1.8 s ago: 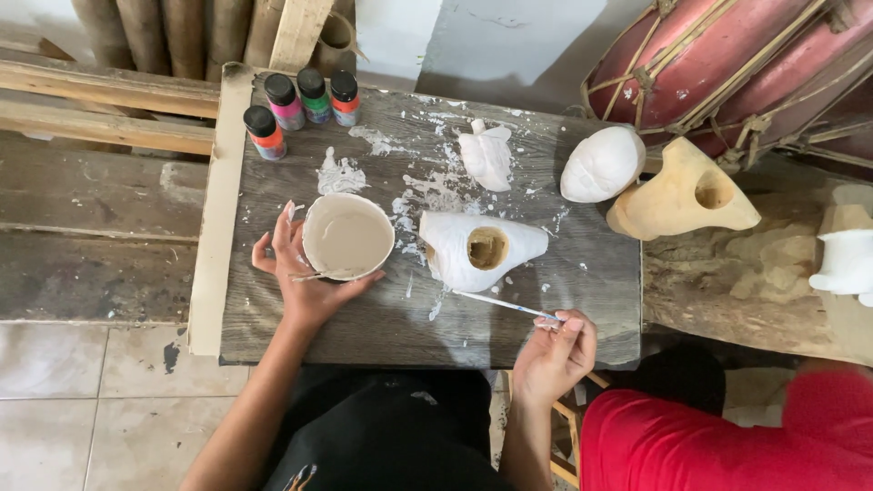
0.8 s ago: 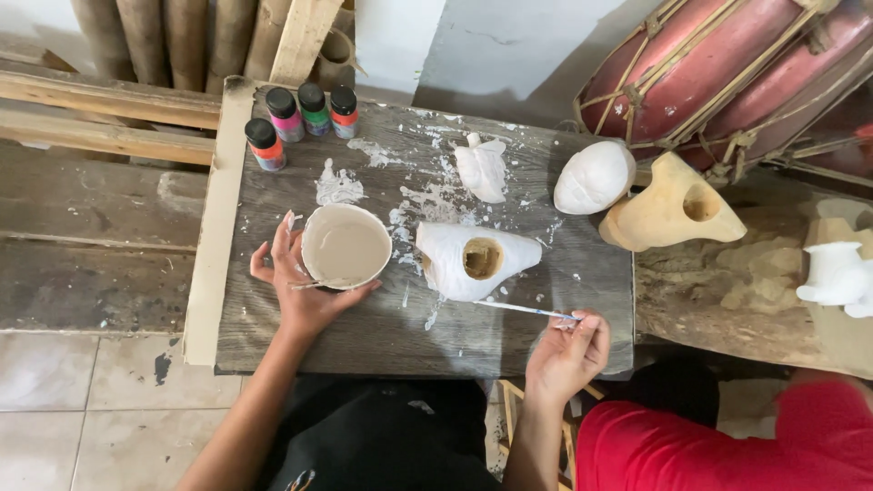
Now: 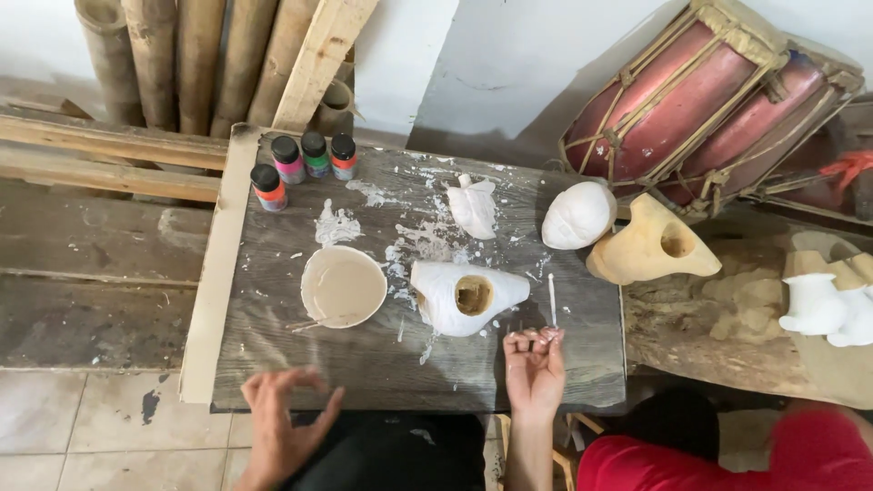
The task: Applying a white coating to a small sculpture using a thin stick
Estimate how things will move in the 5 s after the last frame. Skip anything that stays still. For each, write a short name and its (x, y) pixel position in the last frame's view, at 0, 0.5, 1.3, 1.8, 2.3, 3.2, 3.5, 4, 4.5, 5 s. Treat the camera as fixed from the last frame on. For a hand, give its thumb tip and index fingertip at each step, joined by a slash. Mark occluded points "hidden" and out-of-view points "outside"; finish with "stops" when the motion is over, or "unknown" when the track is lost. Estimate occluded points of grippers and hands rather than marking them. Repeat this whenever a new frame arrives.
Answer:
white-coated wooden torso sculpture: (464, 296) (464, 296) (464, 286) (492, 284) (488, 258) (483, 242) (479, 240) stops
thin white-coated brush stick with blue end: (552, 303) (563, 283) (553, 271) (566, 281) (596, 304) (528, 320) (535, 321) (568, 306) (566, 298) (561, 318)
left hand: (339, 393)/(314, 372) (434, 370)/(401, 305) (440, 328)/(420, 280) (463, 334)/(441, 282) (471, 322)/(448, 271) (472, 305)/(445, 258) (469, 304)/(439, 256) (464, 309)/(438, 259) (471, 311)/(448, 254) (462, 307)/(438, 247)
right hand: (559, 335)/(555, 336) (545, 319)/(551, 316) (541, 305)/(545, 303) (550, 316)/(556, 312) (603, 333)/(599, 333) (588, 341)/(577, 344) (603, 340)/(590, 343) (642, 323)/(619, 335) (637, 307)/(620, 313) (644, 341)/(624, 346)

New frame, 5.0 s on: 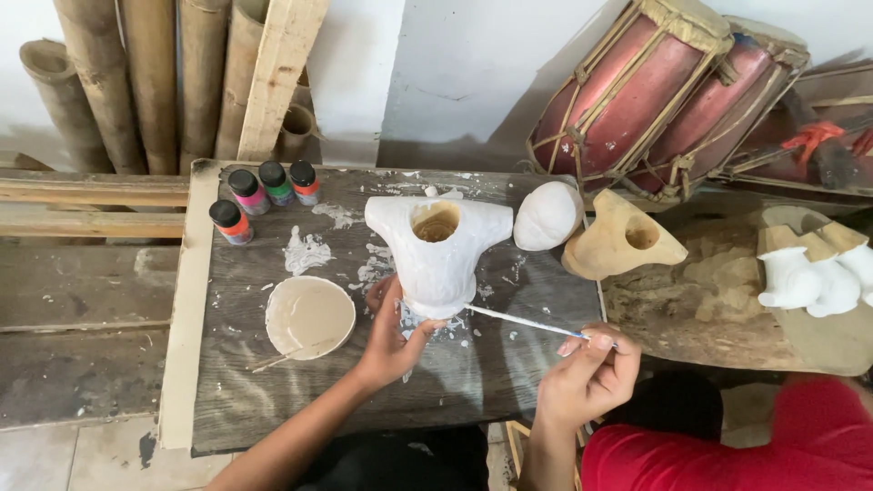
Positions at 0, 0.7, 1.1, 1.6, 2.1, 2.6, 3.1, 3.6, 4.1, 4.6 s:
white-coated wooden torso sculpture: (436, 252) (435, 254) (437, 256) (435, 253) (449, 243) (463, 249) (468, 253) (471, 250) (473, 255) (474, 257)
thin white-coated brush stick with blue end: (529, 322) (538, 303) (535, 307) (534, 291) (508, 350) (476, 355) (490, 358) (505, 352) (530, 351) (535, 334)
left hand: (435, 319)/(404, 262) (442, 322)/(422, 274) (440, 322)/(423, 280) (435, 323)/(405, 265) (446, 311)/(402, 262) (442, 318)/(405, 272) (448, 318)/(412, 279) (459, 318)/(414, 283) (465, 325)/(418, 287) (466, 326)/(419, 291)
right hand: (610, 337)/(593, 343) (609, 322)/(599, 325) (607, 311)/(590, 320) (607, 303)/(590, 305) (571, 402)/(560, 396) (541, 408)/(533, 402) (555, 407)/(546, 404) (583, 406)/(571, 401) (621, 408)/(604, 406) (625, 392)/(611, 388)

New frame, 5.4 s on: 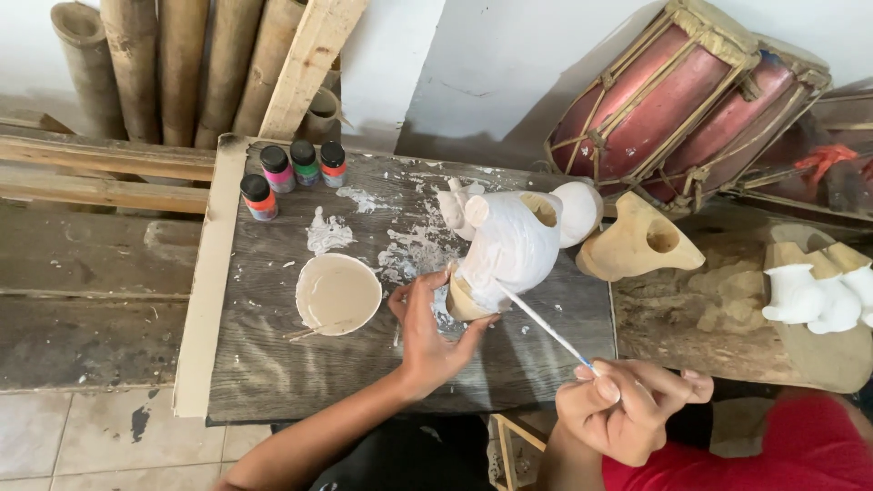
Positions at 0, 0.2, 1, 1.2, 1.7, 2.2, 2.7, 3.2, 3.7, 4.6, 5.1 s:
thin white-coated brush stick with blue end: (547, 327) (555, 303) (563, 313) (584, 296) (595, 288) (599, 296) (606, 294) (587, 303) (584, 303) (574, 314) (588, 301)
left hand: (487, 316)/(446, 277) (493, 320)/(450, 282) (488, 321)/(444, 283) (489, 323)/(447, 284) (487, 326)/(446, 285) (487, 328)/(445, 285) (484, 328)/(444, 284) (484, 331)/(449, 287) (480, 328)/(442, 284) stops
right hand: (621, 380)/(600, 373) (627, 361)/(613, 355) (650, 357)/(632, 357) (677, 346)/(651, 338) (695, 331)/(671, 327) (707, 341)/(676, 337) (710, 329)/(676, 341) (684, 328)/(654, 336) (679, 335)/(649, 348) (668, 341)/(643, 348) (679, 333)/(657, 339)

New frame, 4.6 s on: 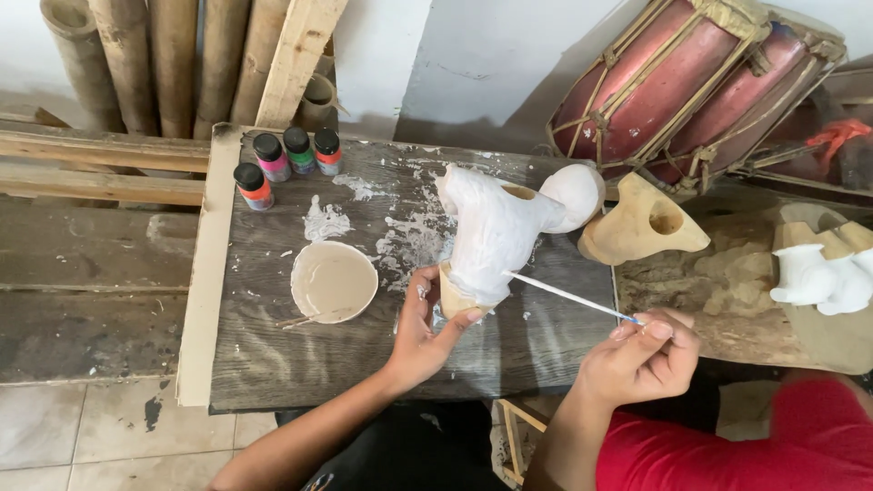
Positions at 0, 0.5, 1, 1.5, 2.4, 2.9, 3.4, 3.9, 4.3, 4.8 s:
white-coated wooden torso sculpture: (491, 237) (490, 238) (479, 245) (477, 263) (491, 269) (483, 274) (482, 265) (472, 279) stops
thin white-coated brush stick with blue end: (573, 297) (587, 284) (598, 300) (525, 319) hidden hidden (396, 277) (503, 299) (494, 306) (495, 310)
left hand: (474, 311)/(448, 273) (471, 314)/(452, 273) (467, 315)/(429, 275) (454, 317)/(422, 280) (442, 334)/(440, 301) (437, 328)/(429, 296) (443, 331)/(426, 295) (450, 326)/(423, 292) stops
right hand: (669, 323)/(643, 330) (680, 314)/(658, 321) (674, 325)/(651, 338) (600, 338)/(585, 334) (366, 289)/(358, 288) (345, 287)/(343, 288) (441, 268)/(428, 271) (575, 304)/(557, 310) (550, 316)/(537, 319) (551, 319)/(537, 322)

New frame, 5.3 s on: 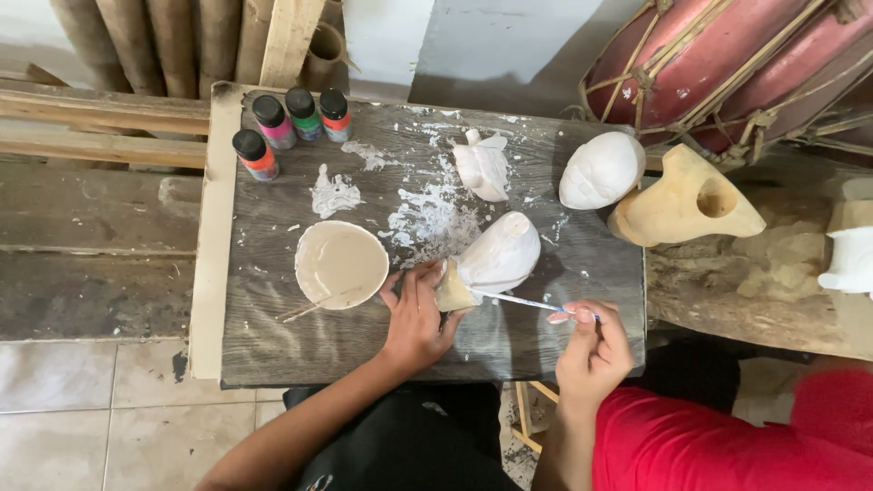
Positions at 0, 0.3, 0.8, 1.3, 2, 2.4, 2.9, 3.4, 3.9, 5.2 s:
thin white-coated brush stick with blue end: (524, 301) (522, 293) (533, 303) (502, 276) (514, 288) (504, 282) (518, 289) (523, 305) (537, 275) (553, 296)
right hand: (587, 308)/(569, 311) (589, 300)/(570, 303) (598, 310)/(579, 312) (552, 282)/(537, 283) (569, 295)/(549, 298) (562, 294)/(544, 295) (579, 307)/(563, 302) (572, 336)/(552, 330) (589, 319)/(572, 307) (612, 336)/(600, 325)

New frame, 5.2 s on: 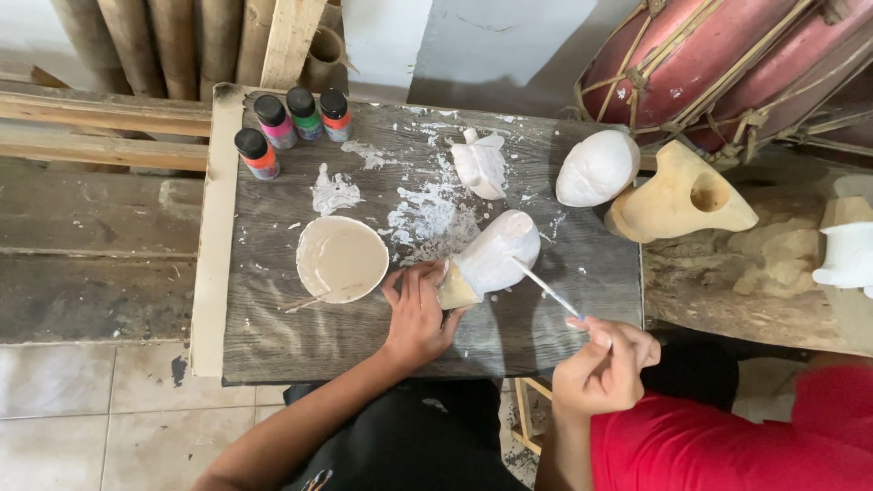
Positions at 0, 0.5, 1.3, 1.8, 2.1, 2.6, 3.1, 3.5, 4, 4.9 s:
white-coated wooden torso sculpture: (491, 258) (492, 257) (493, 257) (491, 257) (491, 256) (489, 253) (488, 245) (481, 234) (483, 236) (496, 225)
thin white-coated brush stick with blue end: (548, 289) (541, 274) (551, 274) (566, 282) (559, 280) (593, 291) (648, 305) (643, 293) (629, 289) (367, 248)
left hand: (467, 305)/(441, 269) (468, 304)/(443, 268) (468, 304)/(444, 265) (466, 303)/(439, 276) (466, 303)/(437, 280) (464, 301)/(438, 268) (453, 296)/(436, 272) (442, 291)/(451, 272) (454, 303)/(463, 286) (432, 326)/(444, 308)
right hand: (606, 327)/(594, 317) (603, 321)/(583, 306) (605, 323)/(587, 309) (634, 334)/(620, 318) (624, 324)/(608, 310) (669, 341)/(643, 334) (728, 366)/(703, 359) (722, 351)/(694, 343) (705, 342)/(680, 338) (397, 243)/(380, 241)

